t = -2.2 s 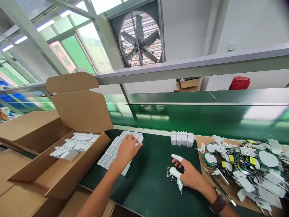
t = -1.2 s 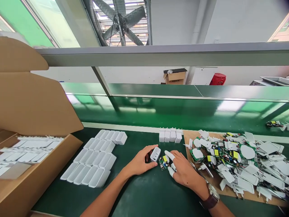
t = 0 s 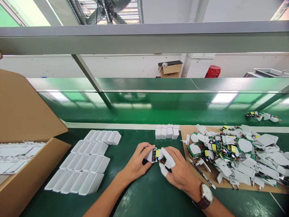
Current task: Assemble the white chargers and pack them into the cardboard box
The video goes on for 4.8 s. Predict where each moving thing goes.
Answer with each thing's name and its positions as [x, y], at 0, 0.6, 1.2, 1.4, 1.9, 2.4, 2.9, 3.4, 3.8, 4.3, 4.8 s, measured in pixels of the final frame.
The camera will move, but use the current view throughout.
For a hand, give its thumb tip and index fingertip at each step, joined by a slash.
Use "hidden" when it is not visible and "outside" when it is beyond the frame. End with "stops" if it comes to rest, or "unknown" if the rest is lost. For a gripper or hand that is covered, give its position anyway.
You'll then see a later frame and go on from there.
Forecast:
left hand: [150, 159]/[155, 147] [151, 159]/[156, 148] [152, 159]/[156, 148] [153, 159]/[156, 148] [154, 160]/[156, 148] [153, 160]/[155, 148] [154, 159]/[155, 148] [153, 159]/[155, 148] [154, 160]/[155, 148] [154, 161]/[155, 148] [155, 163]/[157, 149]

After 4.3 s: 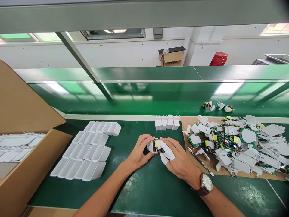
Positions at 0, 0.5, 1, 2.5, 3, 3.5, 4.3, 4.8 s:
white charger housing: [151, 146] [152, 148] [157, 147] [158, 150] [158, 149] [157, 149] [150, 147] [153, 147]
wired circuit board with white plug: [208, 105] [208, 105] [208, 105] [208, 105] [208, 105] [208, 105] [178, 99] [195, 106]
left hand: [154, 151]/[155, 138] [155, 152]/[157, 140] [151, 150]/[152, 134] [148, 144]/[146, 133] [149, 146]/[148, 134] [149, 139]/[154, 135] [176, 103]/[172, 100] [185, 110]/[185, 105]
right hand: [166, 152]/[160, 139] [164, 154]/[158, 141] [161, 152]/[155, 144] [162, 153]/[159, 146] [162, 152]/[159, 144] [162, 153]/[155, 148] [153, 159]/[153, 150] [154, 156]/[156, 153]

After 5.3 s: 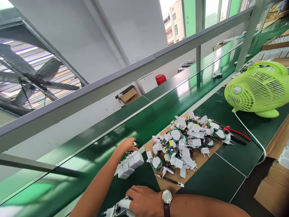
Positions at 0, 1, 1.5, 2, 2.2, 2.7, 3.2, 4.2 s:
white charger housing: [119, 209] [121, 208] [121, 208] [122, 208] [121, 205] [119, 208] [114, 213] outside
left hand: [138, 150]/[137, 142] [155, 168]/[157, 143] [146, 154]/[152, 140] [158, 160]/[160, 142] [127, 166]/[127, 151] outside/[108, 192] outside/[90, 206] outside/[97, 211]
right hand: outside/[128, 208] [127, 216]/[120, 209] [126, 216]/[120, 209] [127, 215]/[122, 207] [128, 211]/[121, 204] [126, 210]/[117, 207] [126, 211]/[109, 211] [111, 212]/[113, 215]

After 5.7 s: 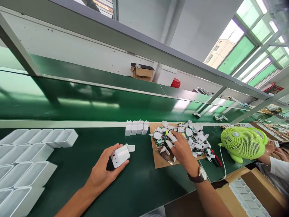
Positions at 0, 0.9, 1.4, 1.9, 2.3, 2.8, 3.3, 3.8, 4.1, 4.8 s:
white charger housing: [120, 156] [121, 150] [120, 153] [124, 147] [126, 151] [126, 150] [126, 145] [126, 142] [125, 145] [127, 150]
left hand: [126, 160]/[118, 144] [124, 161]/[112, 139] [124, 159]/[112, 138] [127, 160]/[111, 138] [126, 158]/[114, 141] [126, 158]/[115, 141] [128, 159]/[117, 139] [128, 162]/[113, 139] [125, 164]/[115, 140] [126, 157]/[117, 142]
right hand: [173, 142]/[166, 138] [126, 157]/[117, 152] [126, 157]/[118, 151] [129, 153]/[122, 149] [131, 147]/[124, 148] [130, 147]/[123, 150] [131, 151]/[126, 145] [132, 151]/[125, 145] [132, 152]/[129, 145] [130, 149]/[123, 149]

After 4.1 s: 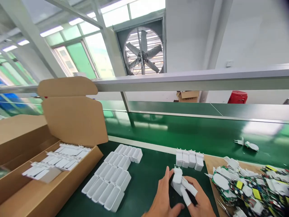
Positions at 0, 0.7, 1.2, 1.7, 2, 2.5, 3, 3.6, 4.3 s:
white charger housing: [177, 181] [180, 190] [179, 190] [177, 187] [179, 188] [181, 192] [173, 168] [176, 159] [176, 159]
left hand: [177, 207]/[167, 169] [178, 199]/[169, 174] [178, 197]/[170, 173] [175, 197]/[176, 174] [178, 199]/[175, 192] [180, 201]/[183, 198] [171, 174]/[170, 169] [157, 150]/[155, 146] [170, 177]/[176, 184]
right hand: [185, 194]/[181, 182] [183, 189]/[175, 185] [183, 188]/[175, 185] [178, 203]/[182, 173] [175, 204]/[179, 174] [177, 209]/[179, 174] [178, 203]/[180, 175] [181, 202]/[176, 181] [186, 200]/[178, 184]

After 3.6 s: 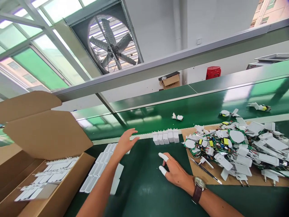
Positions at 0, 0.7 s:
left hand: [138, 137]/[138, 134] [149, 153]/[154, 156]

